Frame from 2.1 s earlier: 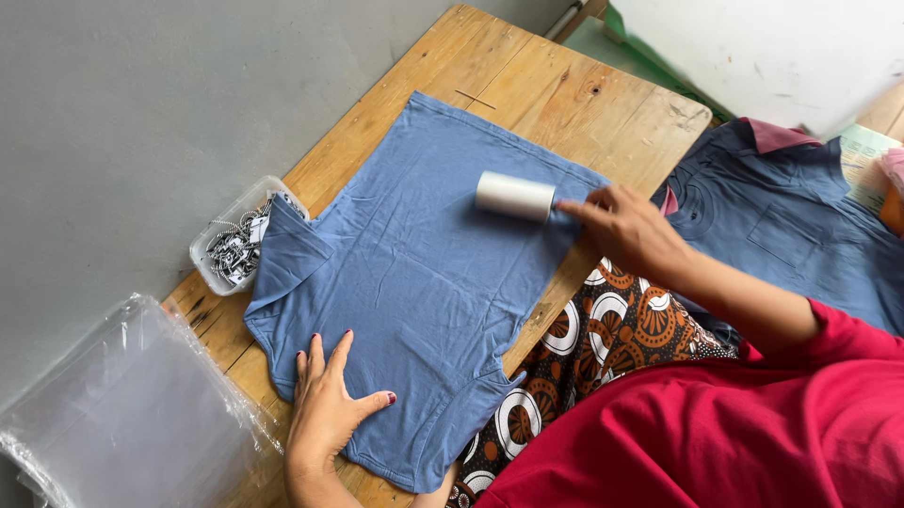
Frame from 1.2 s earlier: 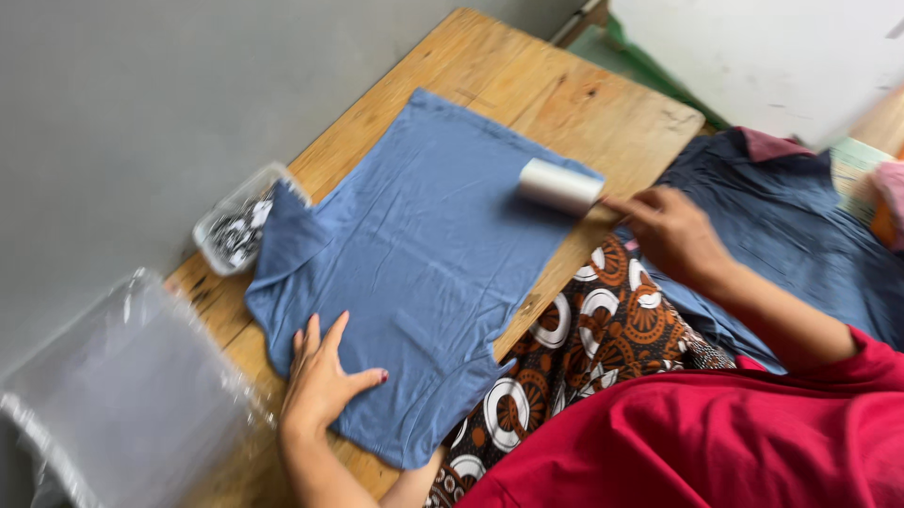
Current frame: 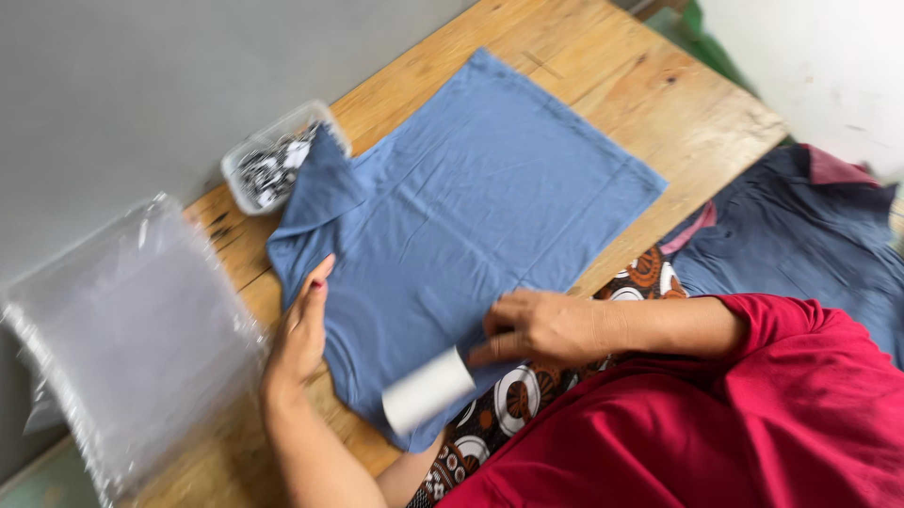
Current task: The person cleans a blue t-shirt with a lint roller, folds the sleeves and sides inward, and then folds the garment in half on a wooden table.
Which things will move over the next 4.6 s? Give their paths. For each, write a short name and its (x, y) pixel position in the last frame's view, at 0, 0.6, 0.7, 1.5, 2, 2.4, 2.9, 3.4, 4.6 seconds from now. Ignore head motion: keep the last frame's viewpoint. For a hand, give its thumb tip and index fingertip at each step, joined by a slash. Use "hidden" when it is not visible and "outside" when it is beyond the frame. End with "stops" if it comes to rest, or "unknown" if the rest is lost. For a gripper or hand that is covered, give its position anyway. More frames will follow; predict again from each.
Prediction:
white lint roller: (436, 385) (440, 262) (469, 195) (546, 314) (567, 252) (619, 194) (509, 193) (446, 169) (501, 137)
left hand: (315, 281)/(332, 257) (330, 289)/(348, 265) (366, 286)/(377, 260) (412, 311)/(382, 270) (423, 307)/(380, 259) (429, 310)/(384, 254) (447, 329)/(399, 256) (476, 353)/(438, 265) (377, 294)/(337, 259)
right hand: (495, 357)/(475, 362) (509, 257)/(482, 252) (530, 209)/(503, 199) (615, 302)/(583, 302) (634, 284)/(610, 271) (677, 242)/(662, 224) (577, 214)/(551, 199) (513, 156)/(481, 161) (557, 110)/(524, 116)

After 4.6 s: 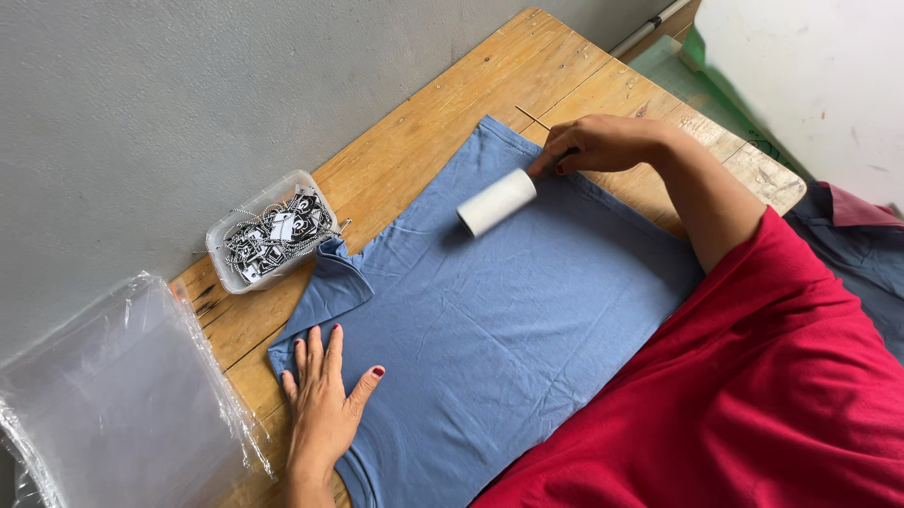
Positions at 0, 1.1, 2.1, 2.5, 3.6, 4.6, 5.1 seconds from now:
blue t-shirt: (473, 310) (473, 310) (473, 310) (473, 310) (406, 281) (419, 306) (419, 306)
white lint roller: (506, 198) (488, 167) (504, 108) (540, 240) (400, 373) (343, 415) (386, 428)
left hand: (376, 370)/(336, 329) (380, 365)/(339, 322) (384, 356)/(343, 315) (421, 396)/(387, 344) (337, 325)/(331, 316) (210, 364)/(259, 321) (252, 353)/(270, 372)
right hand: (564, 170)/(530, 176) (551, 151)/(518, 150) (560, 129)/(533, 112) (613, 241)/(579, 236) (457, 329)/(427, 348) (402, 373)/(368, 389) (444, 384)/(410, 403)

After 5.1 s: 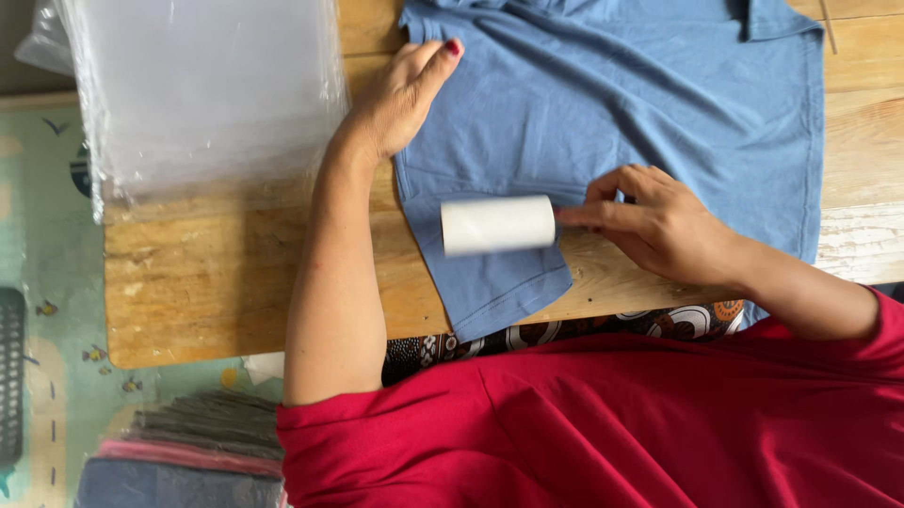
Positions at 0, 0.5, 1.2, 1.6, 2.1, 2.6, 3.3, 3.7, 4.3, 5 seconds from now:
blue t-shirt: (593, 120) (593, 120) (593, 120) (593, 120) (593, 120) (641, 195) (647, 170) (611, 188) (629, 192) (629, 192)
white lint roller: (510, 223) (514, 205) (532, 371) (709, 153) (780, 208) outside outside outside (689, 37) (617, 13)
left hand: (454, 44)/(432, 87) (474, 77)/(472, 71) (476, 101)/(458, 69) (519, 213)/(531, 83) (520, 279)/(571, 155) (544, 334)/(615, 219) (499, 128)/(491, 86) (471, 105)/(434, 43) (593, 273)/(618, 186) (607, 290)/(624, 206)
right hand: (599, 217)/(563, 213) (598, 233)/(568, 209) (616, 346)/(574, 348) (758, 213)/(743, 183) (817, 278)/(813, 245) (852, 83)/(834, 93) (848, 25)/(811, 26) (839, 13)/(825, 20) (748, 62)/(741, 44) (679, 46)/(678, 23)

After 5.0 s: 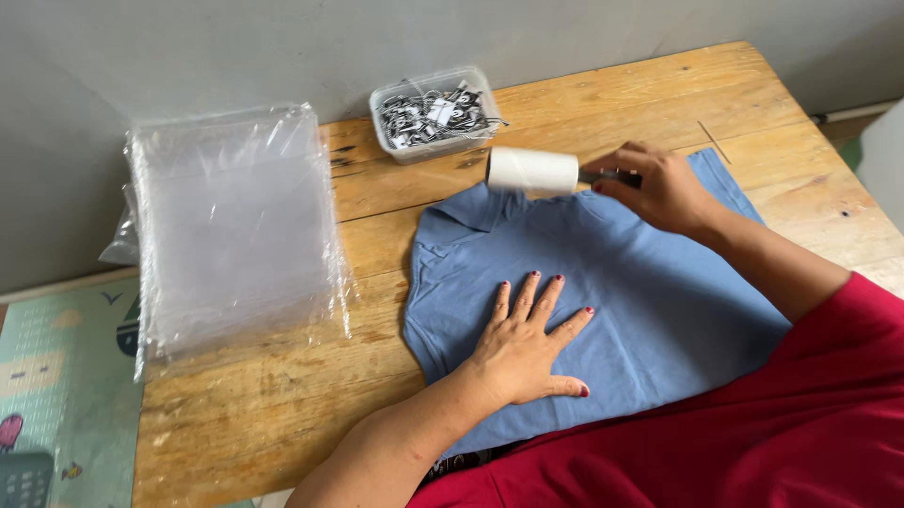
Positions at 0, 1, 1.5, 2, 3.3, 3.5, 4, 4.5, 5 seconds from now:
white lint roller: (544, 171) (460, 258) (535, 112) (519, 119) (480, 200) (491, 185) (492, 190) (607, 172) (566, 165)
left hand: (586, 392)/(587, 312) (585, 389)/(595, 312) (517, 272)/(498, 239) (455, 233)/(456, 199) (532, 345)/(501, 283) (533, 354)/(503, 292) (529, 336)/(493, 278) (511, 307)/(475, 249) (500, 324)/(467, 244)
right hand: (595, 186)/(590, 172) (515, 249)/(498, 240) (571, 157)/(557, 150) (558, 157)/(548, 160) (529, 203)/(522, 194) (541, 194)/(534, 181) (548, 199)/(543, 188) (652, 194)/(647, 182) (616, 189)/(602, 170)

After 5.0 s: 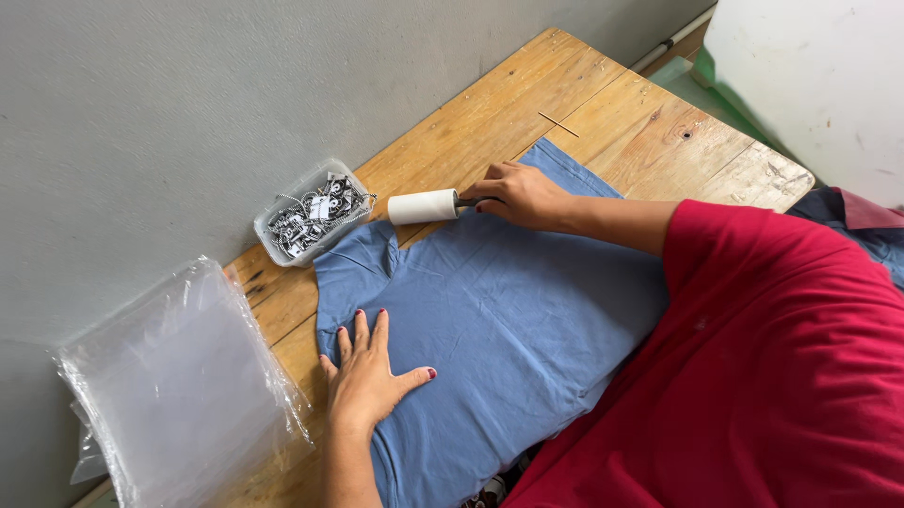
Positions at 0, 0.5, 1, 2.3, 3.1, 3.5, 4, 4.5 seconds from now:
white lint roller: (431, 206) (487, 204) (540, 169) (500, 182) (513, 262) (539, 173) (569, 216) (620, 195)
right hand: (481, 206)/(462, 196) (534, 204)/(518, 195) (589, 175)/(574, 165) (555, 195)/(538, 181) (569, 257)/(547, 251) (589, 186)/(572, 171) (628, 225)/(607, 213) (674, 217)/(657, 202)

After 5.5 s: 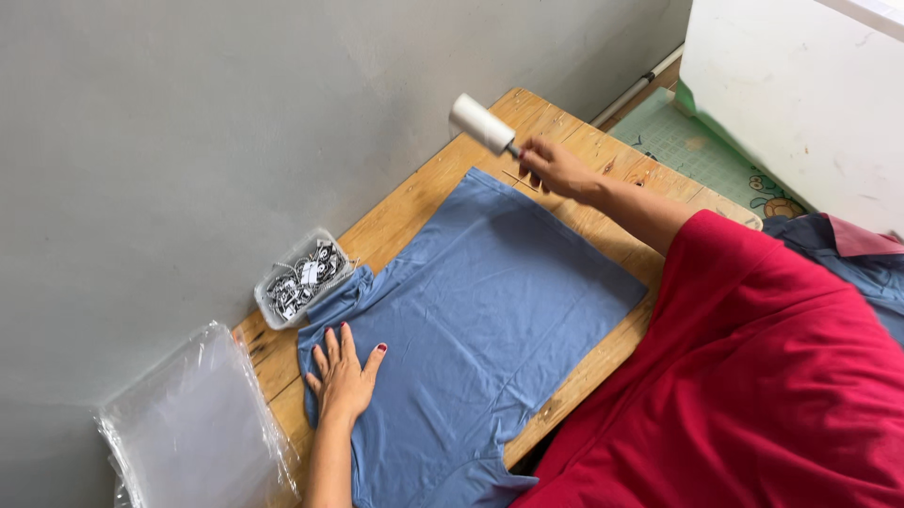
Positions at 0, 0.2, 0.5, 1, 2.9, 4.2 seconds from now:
blue t-shirt: (459, 332) (459, 332) (459, 332) (459, 332) (461, 323) (475, 284)
white lint roller: (489, 130) (517, 97) (541, 115) (516, 138) (513, 131) (513, 131)
left hand: (379, 345)/(341, 326) (403, 361)/(360, 337) (453, 387)/(404, 360) (457, 389)/(411, 364) outside/(399, 498) outside/(369, 506)
right hand: (522, 155)/(520, 162) (555, 89)/(552, 85) (567, 95)/(571, 90) (503, 101)/(502, 108) (629, 282)/(616, 277) (392, 396)/(396, 380)

